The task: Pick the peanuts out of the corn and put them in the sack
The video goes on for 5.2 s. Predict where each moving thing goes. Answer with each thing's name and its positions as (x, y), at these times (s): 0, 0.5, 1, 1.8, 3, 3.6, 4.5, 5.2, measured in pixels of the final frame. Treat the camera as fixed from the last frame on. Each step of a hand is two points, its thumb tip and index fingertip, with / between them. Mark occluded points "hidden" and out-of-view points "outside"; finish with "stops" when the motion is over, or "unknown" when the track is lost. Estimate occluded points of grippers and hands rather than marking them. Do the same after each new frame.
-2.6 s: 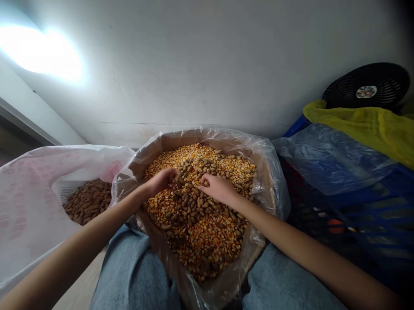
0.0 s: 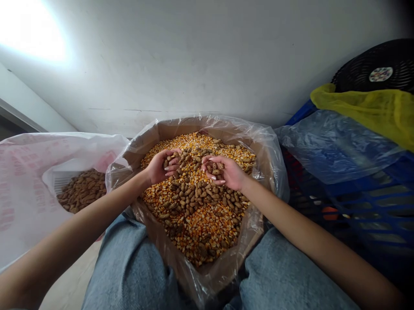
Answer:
handful of peanuts: (169, 163) (175, 167) (181, 172) hidden hidden hidden hidden hidden
handful of peanuts: (215, 169) (216, 169) (217, 170) hidden (223, 162) hidden hidden hidden
left hand: (177, 155)/(179, 155) (185, 183)/(188, 181) (191, 164)/(191, 167) (192, 191)/(198, 183) unknown
right hand: (211, 160)/(206, 164) (204, 187)/(200, 180) (212, 160)/(208, 163) (203, 187)/(197, 181) (219, 147)/(214, 157) unknown

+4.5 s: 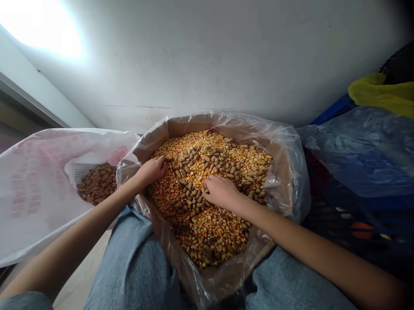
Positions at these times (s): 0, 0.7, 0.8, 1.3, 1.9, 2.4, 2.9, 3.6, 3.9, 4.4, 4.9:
handful of peanuts: hidden hidden hidden (164, 144) (166, 151) (168, 156) (169, 157) (170, 158) (172, 154) (176, 149) (180, 143)
handful of peanuts: hidden hidden hidden (217, 166) (221, 161) (224, 157) hidden hidden hidden hidden (224, 154)
left hand: (165, 164)/(166, 162) (171, 160)/(170, 156) (172, 159)/(169, 157) (168, 138)/(169, 136) (189, 159)/(187, 157) (171, 143)/(172, 150) (184, 163)/(181, 161) (174, 145)/(175, 153) (188, 157)/(186, 157) (187, 152)/(187, 153) (181, 133)/(182, 136)
right hand: (205, 192)/(206, 190) (203, 194)/(205, 190) (205, 195)/(205, 191) (216, 159)/(211, 158) (206, 162)/(211, 159) (227, 145)/(225, 148) (215, 164)/(211, 159) (208, 157)/(211, 166) (206, 170)/(204, 164) (206, 173)/(204, 169) (228, 139)/(220, 146)

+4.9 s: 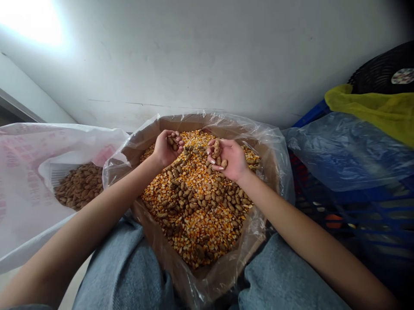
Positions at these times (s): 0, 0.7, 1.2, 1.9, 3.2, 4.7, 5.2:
handful of peanuts: (173, 142) (175, 146) (177, 149) hidden hidden (176, 152) (179, 166)
handful of peanuts: (217, 154) (223, 153) (226, 152) hidden hidden (226, 161) hidden
left hand: (175, 132)/(175, 135) (200, 168)/(195, 167) (179, 141)/(180, 141) (193, 154)/(191, 153) (187, 163)/(183, 159) (183, 137)/(187, 140) (181, 170)/(182, 167)
right hand: (222, 139)/(214, 146) (209, 164)/(206, 158) (229, 138)/(220, 143) (211, 161)/(213, 162) (209, 160)/(211, 159) (221, 148)/(217, 153) (212, 185)/(206, 181)

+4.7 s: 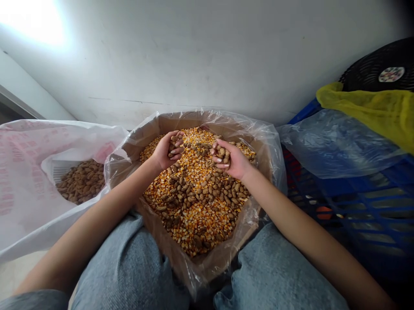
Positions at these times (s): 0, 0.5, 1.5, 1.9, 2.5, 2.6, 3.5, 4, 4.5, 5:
handful of peanuts: (174, 147) (178, 161) (132, 159) (57, 155) hidden hidden hidden hidden hidden hidden
left hand: (181, 132)/(184, 135) (179, 165)/(180, 163) (134, 145)/(131, 152) (76, 154)/(67, 148) (161, 168)/(167, 165) (161, 166)/(167, 164) (179, 153)/(173, 162) (186, 173)/(182, 169) (190, 179)/(184, 175) (188, 163)/(186, 170)
right hand: (217, 143)/(214, 148) (209, 179)/(203, 175) (209, 178)/(206, 176) (203, 172)/(201, 170) (214, 149)/(216, 155) (219, 145)/(221, 150) (213, 168)/(212, 165) (223, 143)/(220, 147) stops

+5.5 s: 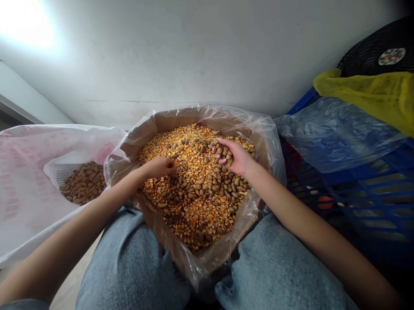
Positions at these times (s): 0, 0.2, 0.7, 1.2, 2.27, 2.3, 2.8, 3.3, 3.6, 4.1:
handful of peanuts: (224, 154) (224, 154) (223, 154) (222, 154) (223, 155) (223, 155) (221, 156) (100, 142) hidden hidden
handful of peanuts: (173, 164) (170, 162) (164, 159) hidden hidden hidden hidden hidden hidden hidden
left hand: (182, 171)/(173, 172) (180, 180)/(177, 177) (171, 146)/(172, 156) (185, 179)/(178, 179) (188, 170)/(188, 167) (189, 170)/(188, 167) (100, 159)/(95, 152) (9, 144)/(8, 134) (54, 140)/(58, 135) (178, 128)/(177, 127)
right hand: (217, 140)/(218, 144) (218, 141)/(218, 144) (217, 140)/(217, 144) (217, 141)/(217, 145) (217, 141)/(217, 145) (217, 141)/(217, 145) (213, 144)/(213, 148) (81, 130)/(79, 131) (109, 139)/(114, 138) (213, 134)/(210, 134)

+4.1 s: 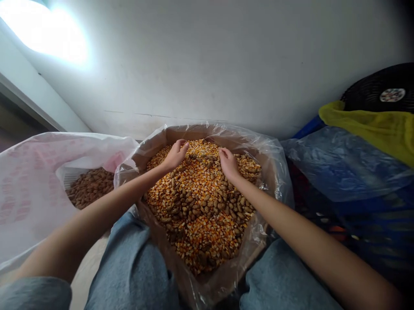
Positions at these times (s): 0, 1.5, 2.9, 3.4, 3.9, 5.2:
handful of peanuts: hidden (206, 163) hidden (223, 165) hidden hidden
left hand: (188, 144)/(187, 142) (201, 152)/(204, 153) (198, 161)/(200, 155) (201, 170)/(203, 166) (202, 156)/(197, 165) (199, 167)/(195, 168)
right hand: (220, 151)/(217, 150) (221, 150)/(212, 149) (210, 172)/(213, 170) (223, 149)/(222, 160) (214, 167)/(216, 171) (215, 174)/(217, 173)

